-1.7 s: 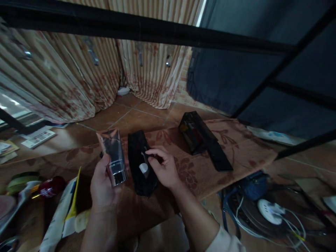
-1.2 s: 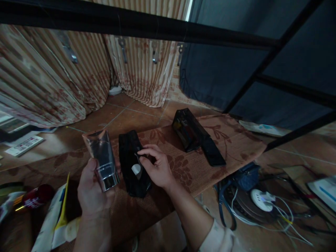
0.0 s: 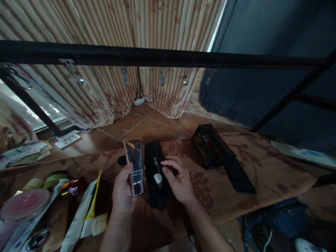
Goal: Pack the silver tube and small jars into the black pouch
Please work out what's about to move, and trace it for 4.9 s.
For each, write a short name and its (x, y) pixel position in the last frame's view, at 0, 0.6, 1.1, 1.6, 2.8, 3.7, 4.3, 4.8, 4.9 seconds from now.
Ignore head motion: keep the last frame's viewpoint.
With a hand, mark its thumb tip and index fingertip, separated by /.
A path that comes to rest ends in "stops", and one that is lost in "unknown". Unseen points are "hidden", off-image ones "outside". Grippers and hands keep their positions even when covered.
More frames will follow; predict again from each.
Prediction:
silver cosmetic tube: (135, 167) (131, 168) (130, 167) (130, 166) (127, 167) (125, 169) stops
left hand: (133, 164)/(138, 167) (136, 163)/(139, 168) (135, 163)/(138, 167) (137, 163)/(139, 166) (138, 164)/(137, 169) (121, 161)/(134, 165) (123, 161)/(134, 169) (123, 161)/(135, 168) (126, 161)/(135, 168)

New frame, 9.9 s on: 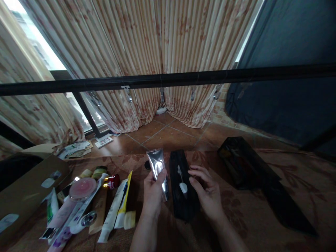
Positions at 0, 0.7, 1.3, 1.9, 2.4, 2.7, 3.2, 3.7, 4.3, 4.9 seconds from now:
silver cosmetic tube: (159, 172) (158, 176) (162, 186) stops

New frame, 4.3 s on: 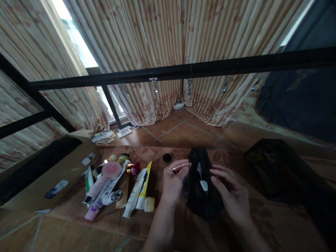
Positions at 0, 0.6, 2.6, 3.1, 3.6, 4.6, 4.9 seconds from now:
silver cosmetic tube: (183, 176) (182, 178) (182, 171) (178, 164) (176, 159) stops
left hand: (190, 167)/(188, 162) (191, 168)/(189, 163) (191, 173)/(192, 170) unknown

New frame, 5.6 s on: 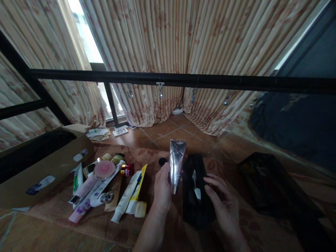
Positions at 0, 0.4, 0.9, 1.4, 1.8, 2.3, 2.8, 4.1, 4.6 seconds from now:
left hand: (168, 162)/(176, 166) (172, 163)/(178, 168) (172, 163)/(178, 168) (172, 162)/(178, 167) (173, 163)/(178, 166) (180, 167)/(178, 168) (183, 168)/(179, 169) (184, 167)/(181, 171) (184, 168)/(181, 172)

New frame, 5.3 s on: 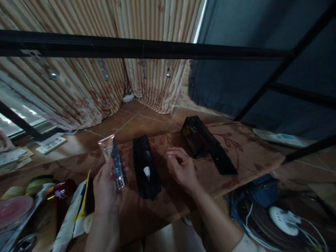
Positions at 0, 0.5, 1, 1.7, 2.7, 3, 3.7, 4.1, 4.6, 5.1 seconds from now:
left hand: (114, 159)/(119, 160) (115, 159)/(120, 159) (105, 159)/(117, 156) (108, 163)/(116, 160) (117, 162)/(123, 161) stops
right hand: (170, 156)/(166, 155) (180, 161)/(175, 162) (156, 159)/(154, 157) (153, 160)/(153, 155) (155, 161)/(151, 160) stops

